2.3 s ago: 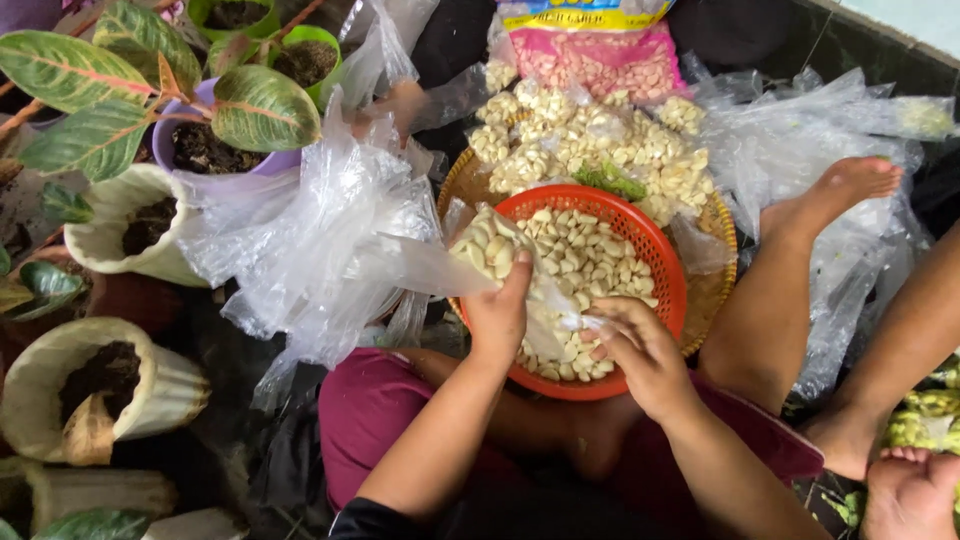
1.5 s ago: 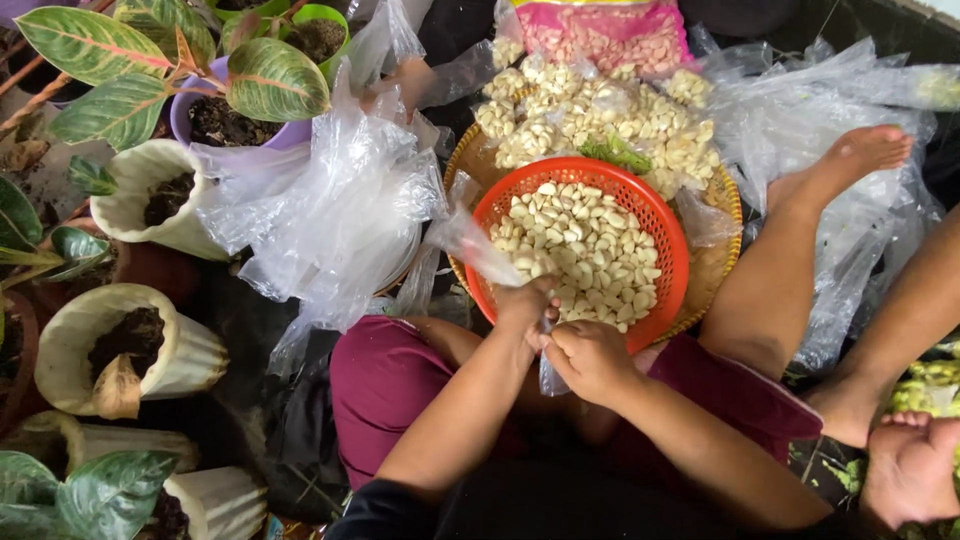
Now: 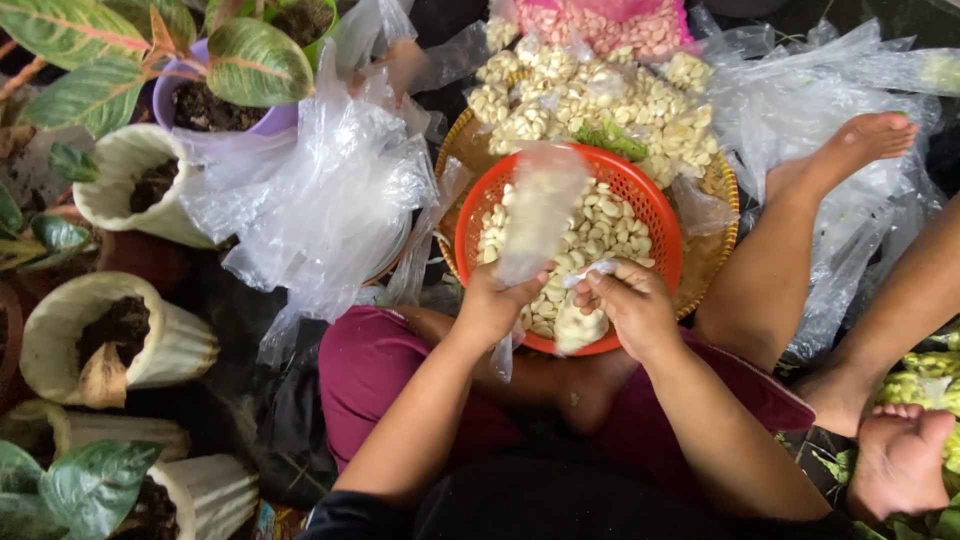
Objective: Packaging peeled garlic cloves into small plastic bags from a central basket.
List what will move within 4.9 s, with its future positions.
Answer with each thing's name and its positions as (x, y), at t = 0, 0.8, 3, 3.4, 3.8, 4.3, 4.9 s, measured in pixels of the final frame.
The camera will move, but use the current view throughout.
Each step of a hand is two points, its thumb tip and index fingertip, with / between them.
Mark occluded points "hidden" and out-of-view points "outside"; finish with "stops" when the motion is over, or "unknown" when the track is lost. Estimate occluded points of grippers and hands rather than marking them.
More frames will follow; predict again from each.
small knotted bag of garlic cloves: (579, 318) (571, 319) (556, 384) (560, 281) (573, 267) (564, 274) (559, 270)
long empty clear plastic bag: (533, 233) (581, 257) (537, 261) (493, 211) (529, 257) (538, 253) (530, 250)
left hand: (547, 284)/(541, 272) (564, 330)/(560, 313) (550, 295)/(561, 309) (521, 220)/(533, 225) (565, 282)/(548, 263) (577, 301)/(546, 270) (564, 294)/(543, 267)
right hand: (591, 273)/(585, 276) (574, 295)/(579, 302) (641, 169)/(633, 179) (571, 308)/(571, 267) (620, 249)/(604, 241) (561, 287)/(573, 270) (567, 283)/(570, 267)

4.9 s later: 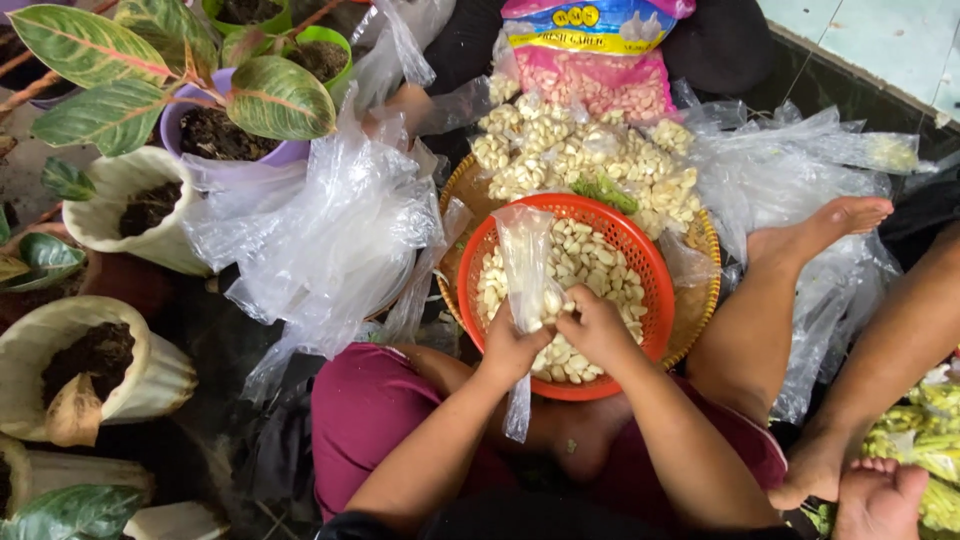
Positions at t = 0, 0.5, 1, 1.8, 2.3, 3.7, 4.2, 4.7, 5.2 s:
small knotted bag of garlic cloves: (552, 306) (555, 312) (543, 314) (535, 319) (532, 319) (576, 286) (566, 313) (565, 311) (563, 294)
long empty clear plastic bag: (526, 285) (533, 281) (525, 276) (535, 271) (529, 273) (533, 273) (499, 278) (528, 276) (529, 268)
left hand: (558, 330)/(538, 302) (562, 324)/(538, 302) (542, 314)/(511, 289) (534, 304)/(531, 300) (530, 303)/(515, 297) (530, 305)/(527, 299) (512, 291)/(514, 293) (543, 311)/(529, 302) (541, 300)/(536, 298)
right hand: (559, 320)/(561, 304) (567, 289)/(565, 285) (558, 302)/(556, 296) (539, 312)/(542, 304) (534, 304)/(537, 300) (627, 256)/(630, 256) (612, 285)/(609, 271) (582, 312)/(585, 311) (592, 284)/(583, 278)

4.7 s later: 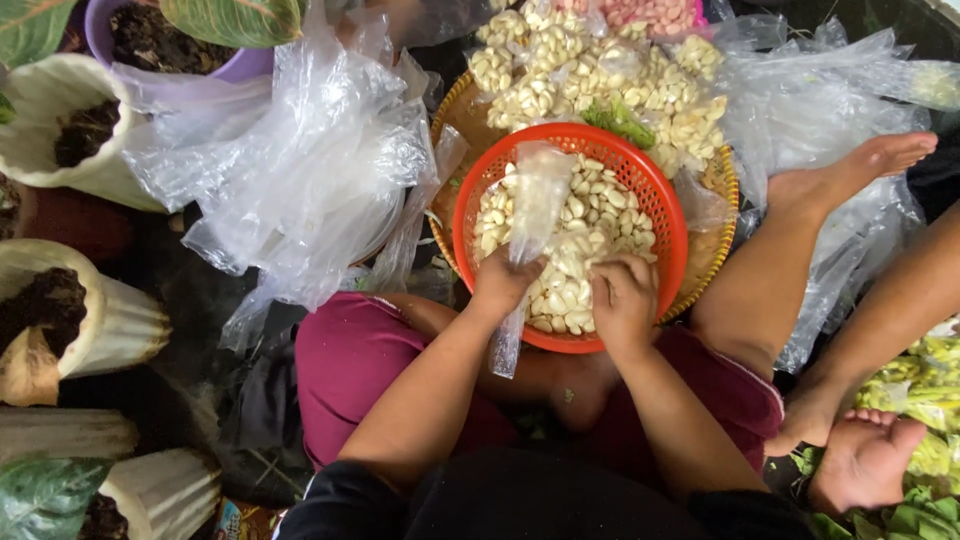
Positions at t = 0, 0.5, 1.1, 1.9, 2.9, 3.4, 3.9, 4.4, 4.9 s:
small knotted bag of garlic cloves: (570, 267) (572, 250) (561, 248) (556, 260) (821, 388) hidden hidden hidden hidden
long empty clear plastic bag: (531, 225) (534, 218) (514, 227) (541, 224) (480, 223) (516, 219) (472, 190) (347, 112) hidden
left hand: (546, 266)/(530, 253) (546, 256)/(540, 252) (568, 285)/(535, 234) (538, 259)/(539, 247) (498, 254)/(504, 255) (530, 260)/(537, 259) (486, 226)/(487, 214) (363, 159)/(327, 116) (365, 155)/(314, 88)
right hand: (590, 269)/(594, 268) (606, 241)/(597, 234) (598, 223)/(603, 212) (552, 271)/(570, 233) (871, 405)/(866, 385) (959, 153)/outside (663, 374)/(663, 363) (595, 223)/(594, 210) (623, 106)/(638, 84)

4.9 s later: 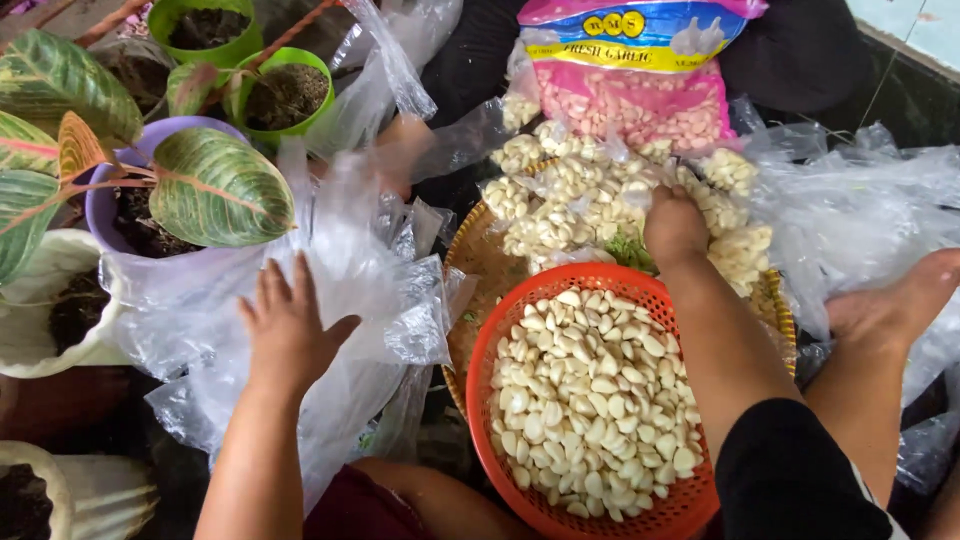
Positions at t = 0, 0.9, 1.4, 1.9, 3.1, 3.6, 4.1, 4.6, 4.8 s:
small clear bag of garlic cloves: (660, 202) (615, 489) (635, 494) (770, 415) (548, 443) (535, 411) (564, 412) (590, 475) outside
small clear bag of garlic cloves: hidden hidden hidden hidden (714, 283) (570, 427) (598, 452) (642, 464) (603, 467)
left hand: (357, 322)/(297, 258) (596, 441)/(628, 459) (570, 433)/(631, 461) (524, 420)/(547, 403) (558, 424)/(574, 412) (554, 418)/(554, 399) (592, 493)/(578, 433) (614, 524)/(609, 481) (590, 470)/(607, 481)
right hand: (643, 213)/(656, 189) (706, 477)/(732, 439) (701, 501)/(680, 492) (911, 380)/(914, 390) (704, 275)/(754, 233) (589, 492)/(573, 457) (665, 411)/(626, 385) (764, 325)/(770, 326) (723, 353)/(731, 346)

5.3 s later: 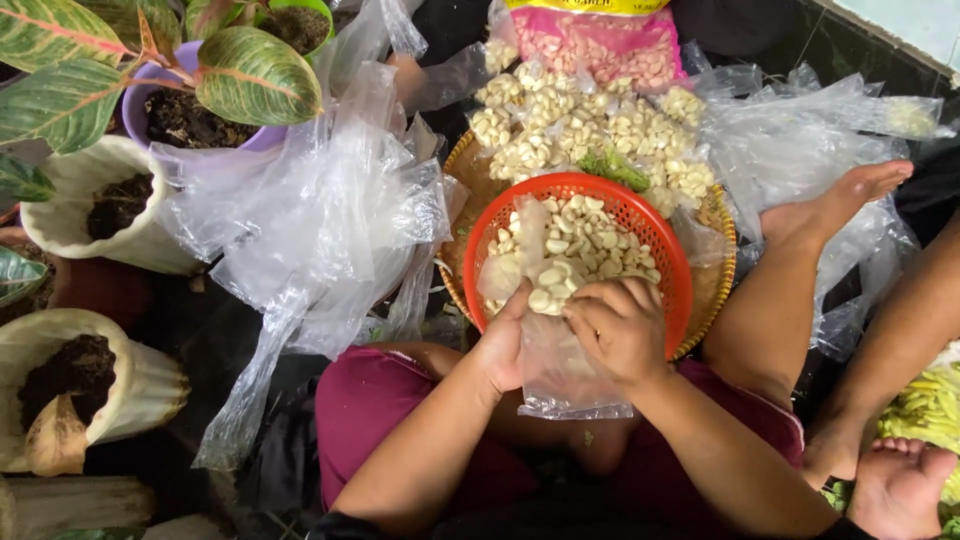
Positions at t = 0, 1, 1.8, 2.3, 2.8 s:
small clear bag of garlic cloves: (558, 360) (498, 280) (492, 283) (491, 282) (533, 287)
small clear bag of garlic cloves: (549, 282) (673, 162) (521, 302) (521, 305) (540, 278)
small tied bag of garlic cloves: hidden hidden (653, 198) (653, 213) (581, 326)
left hand: (524, 271)/(574, 293) (508, 276)/(506, 258) (489, 259)/(488, 250) (496, 260)/(494, 252) (565, 307)/(560, 286)
right hand: (570, 306)/(569, 311) (741, 132)/(746, 124) (635, 198)/(636, 177) (678, 199)/(673, 200) (595, 264)/(590, 268)

